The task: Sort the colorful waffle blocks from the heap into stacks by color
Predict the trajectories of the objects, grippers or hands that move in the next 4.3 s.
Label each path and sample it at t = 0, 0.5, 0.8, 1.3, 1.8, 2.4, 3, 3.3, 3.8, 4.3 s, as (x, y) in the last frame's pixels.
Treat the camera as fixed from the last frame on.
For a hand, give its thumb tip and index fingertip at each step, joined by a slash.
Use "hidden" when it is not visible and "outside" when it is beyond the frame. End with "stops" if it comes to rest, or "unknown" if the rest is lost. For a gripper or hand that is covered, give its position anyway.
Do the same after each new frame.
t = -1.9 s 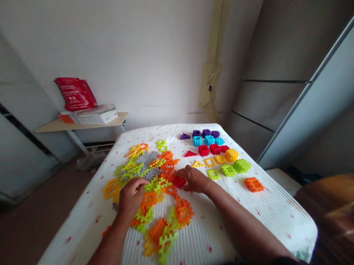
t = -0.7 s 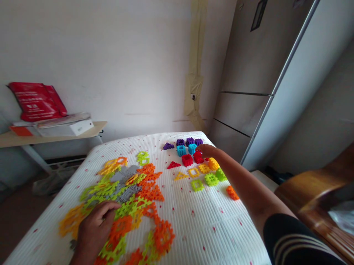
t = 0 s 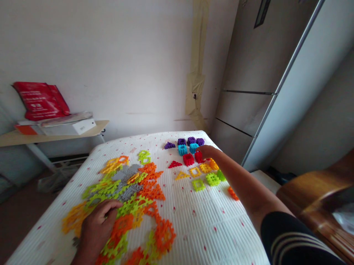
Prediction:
red triangle waffle block: hidden hidden hidden hidden (134, 178) (137, 182) (145, 188) (146, 187) (147, 191) (172, 161)
left hand: (115, 210)/(120, 208) (114, 210)/(120, 209) (113, 210)/(121, 208) (119, 200)/(130, 192) (132, 185)/(134, 180) (129, 182)/(132, 180) (138, 196)/(136, 195) (141, 197)/(140, 195) (147, 199)/(146, 197) (138, 198)/(139, 196)
right hand: (206, 160)/(196, 153) (204, 158)/(194, 151) (192, 176)/(181, 168) (170, 209)/(173, 214) (170, 209)/(173, 215) (171, 210)/(173, 214) (164, 193)/(160, 194) (151, 192)/(149, 191) (146, 193)/(147, 184) (174, 163)/(171, 159)

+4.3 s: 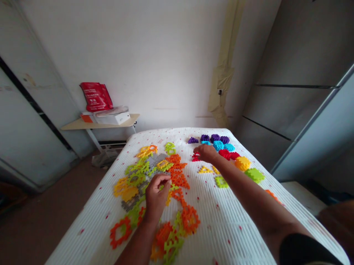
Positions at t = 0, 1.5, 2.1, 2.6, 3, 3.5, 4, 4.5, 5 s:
red triangle waffle block: hidden hidden hidden hidden (174, 165) (174, 165) (178, 170) (183, 179) (199, 154)
left hand: (169, 181)/(169, 179) (152, 176)/(153, 173) (170, 168)/(175, 163) (163, 175)/(167, 177) (166, 166)/(168, 168) (165, 165)/(165, 166) (166, 176)/(167, 178) (174, 183)/(175, 185) (165, 183)/(168, 179)
right hand: (199, 156)/(195, 153) (195, 166)/(191, 162) (192, 184)/(192, 187) (192, 185)/(192, 187) (192, 185)/(191, 187) (192, 185)/(191, 186) (194, 178)/(190, 178) (185, 180)/(181, 176) (201, 154)/(200, 153)

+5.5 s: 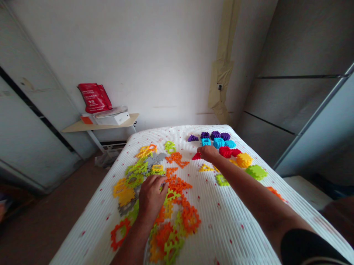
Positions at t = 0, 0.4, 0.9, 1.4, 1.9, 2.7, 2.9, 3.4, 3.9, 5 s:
bunch of yellow waffle blocks: (123, 191) (123, 191) (123, 191) (123, 191) (123, 191) (123, 191) (123, 194) (132, 191) (134, 191) (128, 198)
bunch of orange and green waffle blocks: (176, 230) (176, 230) (176, 230) (176, 230) (176, 230) (176, 230) (176, 230) (176, 230) (176, 230) (168, 236)
left hand: (164, 183)/(167, 181) (164, 183)/(168, 181) (156, 180)/(159, 178) (134, 184)/(141, 179) (93, 194)/(95, 189) (107, 193)/(110, 188) (116, 190)/(119, 183) (134, 192)/(139, 185) (133, 193)/(138, 184) (118, 189)/(119, 186)
right hand: (202, 154)/(200, 153) (199, 155)/(199, 154) (199, 160)/(196, 157) (196, 196)/(199, 201) (195, 194)/(196, 199) (196, 193)/(195, 198) (195, 193)/(195, 198) (195, 193)/(195, 198) (195, 193)/(195, 198) outside/(162, 243)

